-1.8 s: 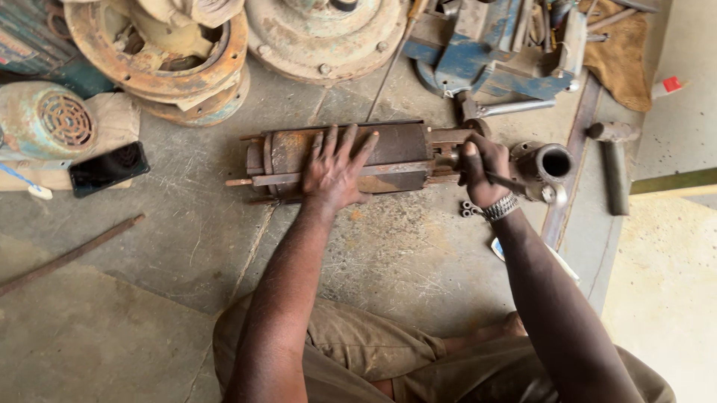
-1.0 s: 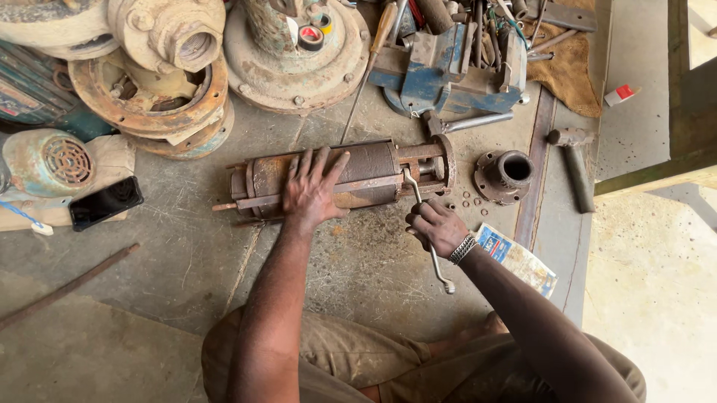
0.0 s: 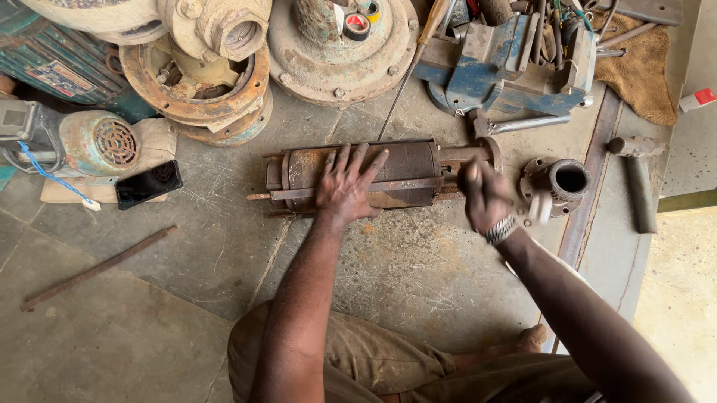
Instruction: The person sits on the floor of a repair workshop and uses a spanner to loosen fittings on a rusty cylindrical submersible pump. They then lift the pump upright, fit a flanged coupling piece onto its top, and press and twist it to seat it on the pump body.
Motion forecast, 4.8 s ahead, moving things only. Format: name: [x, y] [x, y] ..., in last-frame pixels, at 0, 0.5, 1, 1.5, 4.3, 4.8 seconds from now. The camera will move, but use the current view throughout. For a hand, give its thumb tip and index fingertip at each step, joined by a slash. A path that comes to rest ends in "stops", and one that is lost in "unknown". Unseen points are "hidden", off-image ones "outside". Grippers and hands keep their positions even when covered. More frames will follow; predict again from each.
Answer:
rusty cylindrical submersible pump: [373, 176] [371, 173] [374, 175] [368, 172] [476, 226] [366, 176]
steel ring spanner: [499, 195] [506, 221] [484, 115] [526, 243] [543, 226] [543, 226]
left hand: [380, 221]/[383, 150] [376, 217]/[379, 145] [378, 222]/[381, 150] [370, 214]/[372, 141] outside [324, 216]/[336, 218]
right hand: [473, 167]/[460, 174] [485, 201]/[485, 201] [473, 99]/[464, 123] [498, 217]/[506, 220] [467, 235]/[468, 216] [388, 166]/[395, 129]

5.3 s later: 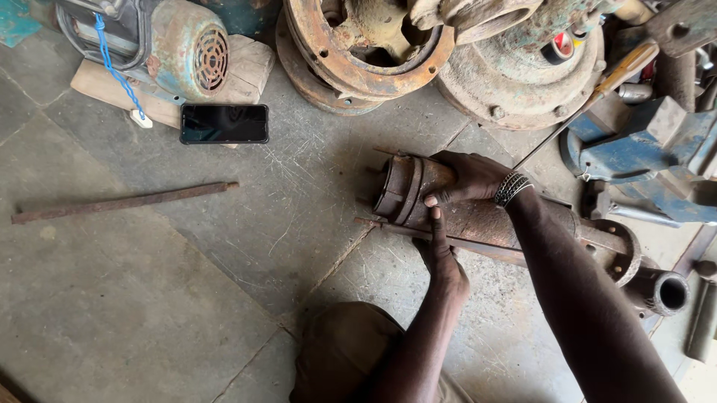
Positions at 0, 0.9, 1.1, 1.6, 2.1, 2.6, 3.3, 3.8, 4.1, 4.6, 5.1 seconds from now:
rusty cylindrical submersible pump: [493, 215] [484, 221] [478, 230] [466, 233] [630, 241] outside [698, 271] [671, 256] [674, 257] [662, 255] [674, 269]
left hand: [436, 217]/[414, 224] [467, 222]/[411, 214] [468, 234]/[407, 217] [489, 279]/[424, 219] [645, 284]/[549, 214] [641, 280]/[579, 179] [591, 265]/[620, 128] [598, 269]/[614, 122] [621, 288]/[610, 120] [571, 194]/[556, 122] [598, 263]/[573, 129]
right hand: [430, 207]/[431, 160] [427, 215]/[433, 165] [432, 229]/[432, 168] [509, 281]/[487, 145] [671, 229]/[654, 143] [664, 260]/[675, 148] [612, 239]/outside [590, 245]/outside [594, 248]/[705, 189] [585, 260]/[708, 211] [585, 265]/[694, 210]

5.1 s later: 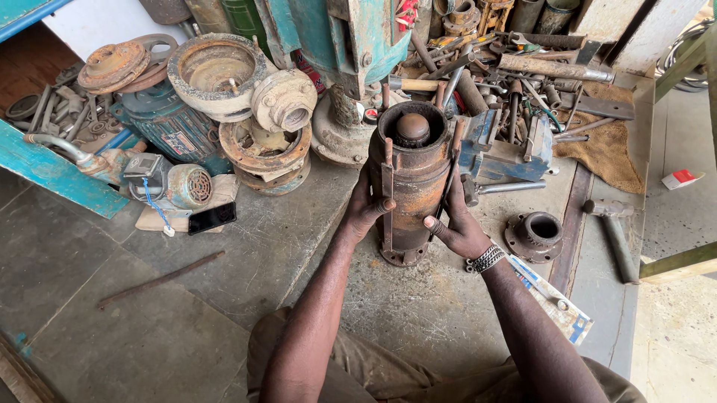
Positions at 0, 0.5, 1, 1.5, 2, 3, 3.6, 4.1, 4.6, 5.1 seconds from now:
rusty cylindrical submersible pump: [409, 188] [410, 186] [410, 187] [409, 187] [410, 188] [411, 187] [421, 183] [461, 195] [470, 197] [457, 191]
left hand: [392, 206]/[379, 154] [389, 204]/[372, 155] [380, 195]/[372, 152] [377, 196]/[369, 152] [378, 194]/[371, 152] [380, 193]/[373, 151] [390, 202]/[384, 161] [411, 215]/[402, 169] [409, 215]/[406, 167] [412, 222]/[406, 167]
right hand: [423, 222]/[457, 165] [419, 226]/[458, 165] [418, 225]/[459, 164] [413, 225]/[459, 165] [410, 219]/[462, 166] [412, 222]/[464, 165] [401, 233]/[483, 176] [443, 246]/[544, 227] [457, 246]/[551, 235] [433, 242]/[529, 222]

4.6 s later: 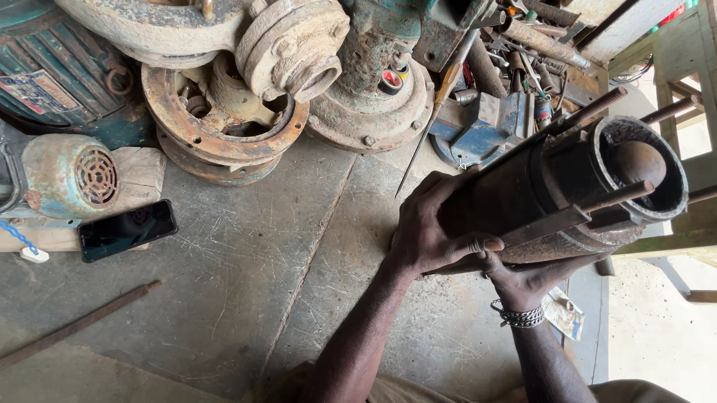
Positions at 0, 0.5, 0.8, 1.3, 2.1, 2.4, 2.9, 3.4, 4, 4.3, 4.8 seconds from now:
flanged metal coupling: [549, 239] [549, 239] [549, 239] [549, 239] [519, 231] [550, 215] [659, 227] outside [696, 235] [711, 239] [703, 245]
left hand: [500, 248]/[472, 170] [499, 255]/[467, 168] [483, 254]/[449, 154] [467, 266]/[420, 146] [424, 293]/[330, 223] [409, 327]/[330, 300] outside outside outside outside outside
right hand: [487, 255]/[602, 251] [471, 255]/[599, 244] [484, 284]/[618, 240] [517, 279]/[568, 216] [502, 235]/[539, 210] [549, 206]/[572, 195] [689, 230]/[677, 198] outside/[690, 195] [708, 249]/[659, 210] [705, 248]/[653, 207] [701, 248]/[643, 203]

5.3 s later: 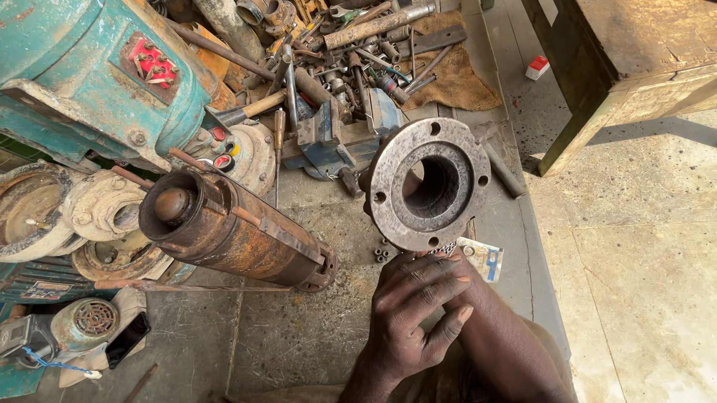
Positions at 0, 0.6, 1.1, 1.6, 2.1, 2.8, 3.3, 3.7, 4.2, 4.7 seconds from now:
rusty cylindrical submersible pump: [233, 233] [233, 233] [233, 233] [233, 233] [233, 233] [237, 236] [249, 224] [270, 193] [267, 206] [272, 207]
flanged metal coupling: [428, 184] [425, 209] [393, 209] [309, 286] [371, 239] [373, 295] [357, 294] stops
left hand: [468, 306]/[462, 278] [454, 310]/[450, 284] [436, 291]/[328, 227] [409, 335]/[350, 243] [310, 352]/[259, 299] [214, 259]/[162, 178] [229, 246]/[206, 174] [274, 214]/[213, 203] [248, 227]/[193, 173] [243, 226]/[207, 167]
right hand: [426, 176]/[376, 161] [429, 183]/[375, 167] [431, 181]/[375, 153] [337, 296]/[329, 200] [383, 245]/[379, 183] [392, 315]/[362, 280] [245, 269]/[291, 182] [304, 216]/[299, 139] [302, 213]/[289, 150] [298, 227]/[294, 163]

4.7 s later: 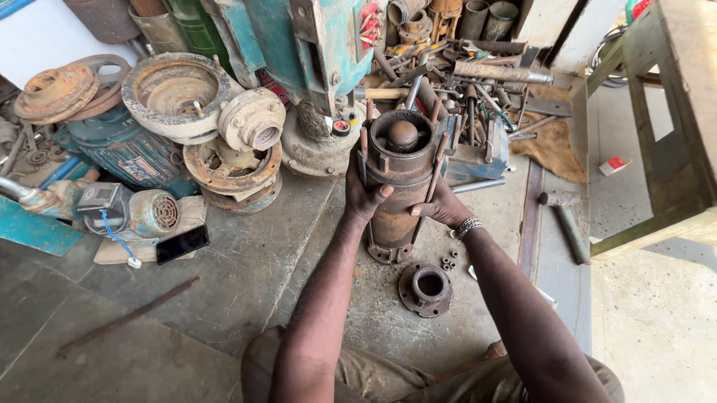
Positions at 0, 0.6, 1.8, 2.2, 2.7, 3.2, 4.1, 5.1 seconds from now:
left hand: [392, 190]/[363, 128] [403, 189]/[359, 138] [424, 198]/[353, 162] [422, 198]/[353, 162] [421, 199]/[353, 163] [424, 200]/[356, 163] [420, 197]/[352, 160] [423, 196]/[355, 156]
right hand: [408, 211]/[414, 156] [410, 208]/[406, 158] [403, 213]/[406, 158] [401, 231]/[413, 159] [424, 290]/[416, 225] [416, 310]/[420, 253] [435, 310]/[410, 253] [416, 308]/[412, 260]

